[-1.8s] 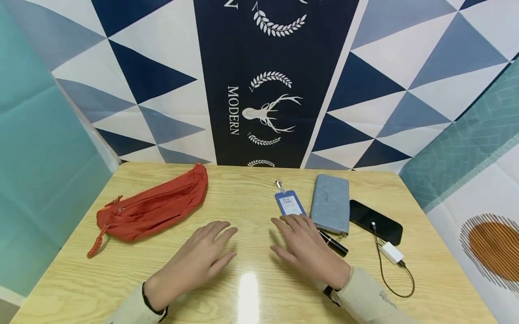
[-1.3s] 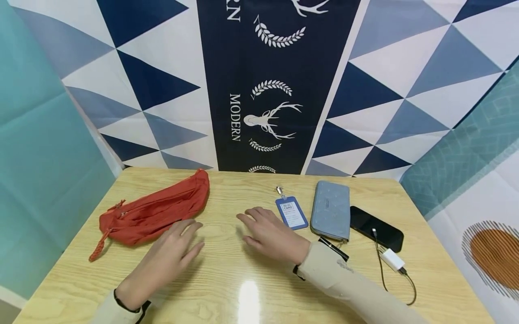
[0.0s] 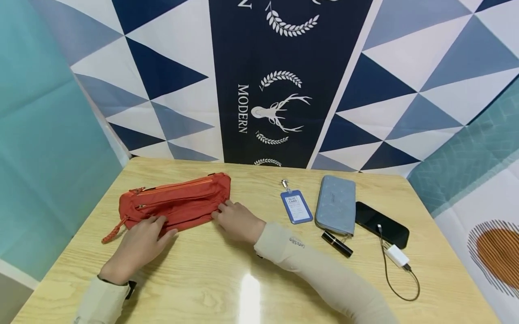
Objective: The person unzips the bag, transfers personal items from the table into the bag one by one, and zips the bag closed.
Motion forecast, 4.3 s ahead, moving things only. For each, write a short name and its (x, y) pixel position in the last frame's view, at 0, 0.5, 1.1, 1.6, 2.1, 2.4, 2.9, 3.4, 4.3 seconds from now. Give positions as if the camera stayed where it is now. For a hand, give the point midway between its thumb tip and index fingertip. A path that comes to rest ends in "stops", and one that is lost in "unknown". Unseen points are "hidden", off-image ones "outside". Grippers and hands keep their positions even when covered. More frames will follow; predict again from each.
red waist bag: (176, 204) (189, 211) (208, 212) (216, 218) (224, 224) (229, 230) (229, 247) (234, 258) (234, 257)
left hand: (181, 229) (188, 229) (200, 226) (210, 224) (226, 216) (230, 221) (236, 234) (242, 245) (250, 205)
right hand: (225, 220) (234, 241) (241, 237) (251, 240) (250, 257) (252, 269) (273, 231) (278, 216) (276, 223)

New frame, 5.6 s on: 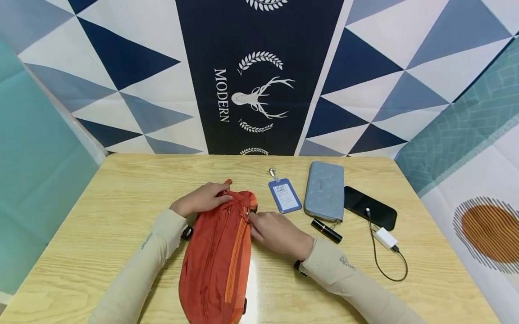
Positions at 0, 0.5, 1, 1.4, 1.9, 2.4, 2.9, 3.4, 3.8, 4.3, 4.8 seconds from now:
left hand: (238, 199) (238, 199) (238, 198) (237, 198) (237, 199) (237, 199) (237, 199) (238, 200) (238, 200) (241, 202) (242, 251)
right hand: (258, 225) (257, 234) (255, 247) (251, 258) (250, 275) (246, 299) (244, 312) outside outside outside (255, 286)

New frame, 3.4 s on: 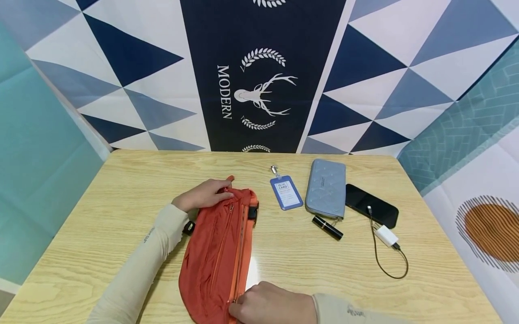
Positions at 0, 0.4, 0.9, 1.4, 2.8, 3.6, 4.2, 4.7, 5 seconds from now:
red waist bag: (217, 254) (217, 253) (217, 254) (221, 259) (222, 256) (230, 250) (231, 245) stops
left hand: (240, 197) (240, 196) (243, 199) (243, 246) (232, 244) (232, 227) (229, 220) (234, 223) (239, 228)
right hand: outside outside (246, 323) (256, 281) (247, 257) (250, 251) (253, 251) (259, 244) (272, 224)

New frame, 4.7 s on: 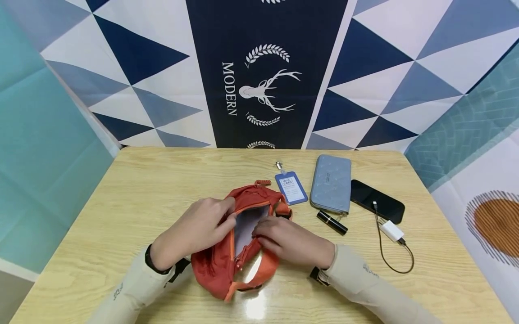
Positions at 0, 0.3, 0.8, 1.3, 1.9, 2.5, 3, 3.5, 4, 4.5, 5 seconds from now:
red waist bag: (234, 239) (236, 237) (236, 234) (235, 231) (234, 231) (233, 228) (230, 225) (230, 221) (229, 218) (232, 225) (238, 232)
light blue wallet: (332, 184) (332, 184) (332, 184) (330, 184) (329, 181) (326, 178) (321, 174) (301, 188) (285, 214) (278, 226) (278, 222)
left hand: (239, 217) (243, 221) (244, 223) (240, 218) (239, 219) (237, 216) (234, 208) (233, 204) (233, 201) (247, 213) (251, 220)
right hand: (263, 238) (276, 218) (324, 182) (348, 182) (349, 174) (346, 172) (342, 166) (322, 176) (301, 198) (291, 208) (291, 201)

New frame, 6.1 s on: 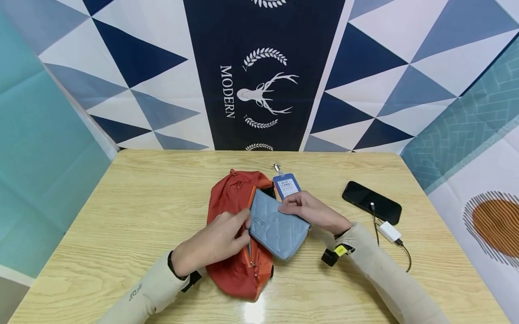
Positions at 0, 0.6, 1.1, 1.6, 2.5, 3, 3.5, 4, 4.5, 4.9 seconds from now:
red waist bag: (237, 234) (238, 233) (239, 235) (241, 236) (244, 235) (245, 227) (244, 229) (246, 229) (246, 231) (243, 227)
light blue wallet: (272, 223) (267, 229) (268, 227) (269, 231) (270, 230) (272, 221) (270, 228) (271, 230) (269, 233) (261, 223)
left hand: (254, 231) (258, 234) (261, 242) (262, 242) (266, 241) (264, 239) (265, 240) (267, 246) (267, 246) (258, 233)
right hand: (288, 212) (278, 215) (276, 210) (278, 216) (277, 215) (282, 206) (278, 213) (280, 213) (276, 213) (271, 211)

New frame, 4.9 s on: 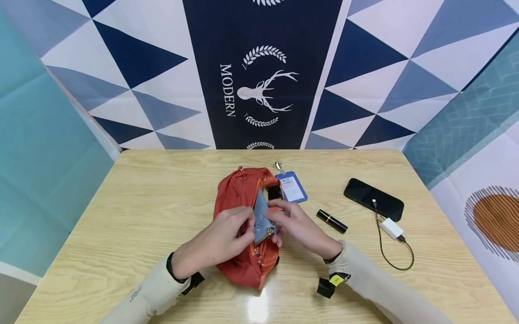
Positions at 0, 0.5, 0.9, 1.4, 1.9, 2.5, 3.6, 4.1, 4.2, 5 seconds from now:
red waist bag: (244, 224) (242, 224) (240, 224) (243, 227) (239, 223) (241, 214) (253, 205) (261, 201) stops
light blue wallet: (262, 221) (260, 223) (257, 229) (256, 228) (252, 218) (248, 207) (256, 212) (254, 210) (254, 209) (251, 202)
left hand: (259, 230) (260, 230) (260, 232) (260, 232) (261, 237) (252, 222) (254, 224) (251, 221) (250, 219) (243, 223)
right hand: (272, 208) (264, 216) (260, 221) (261, 232) (262, 234) (263, 220) (266, 232) (269, 224) stops

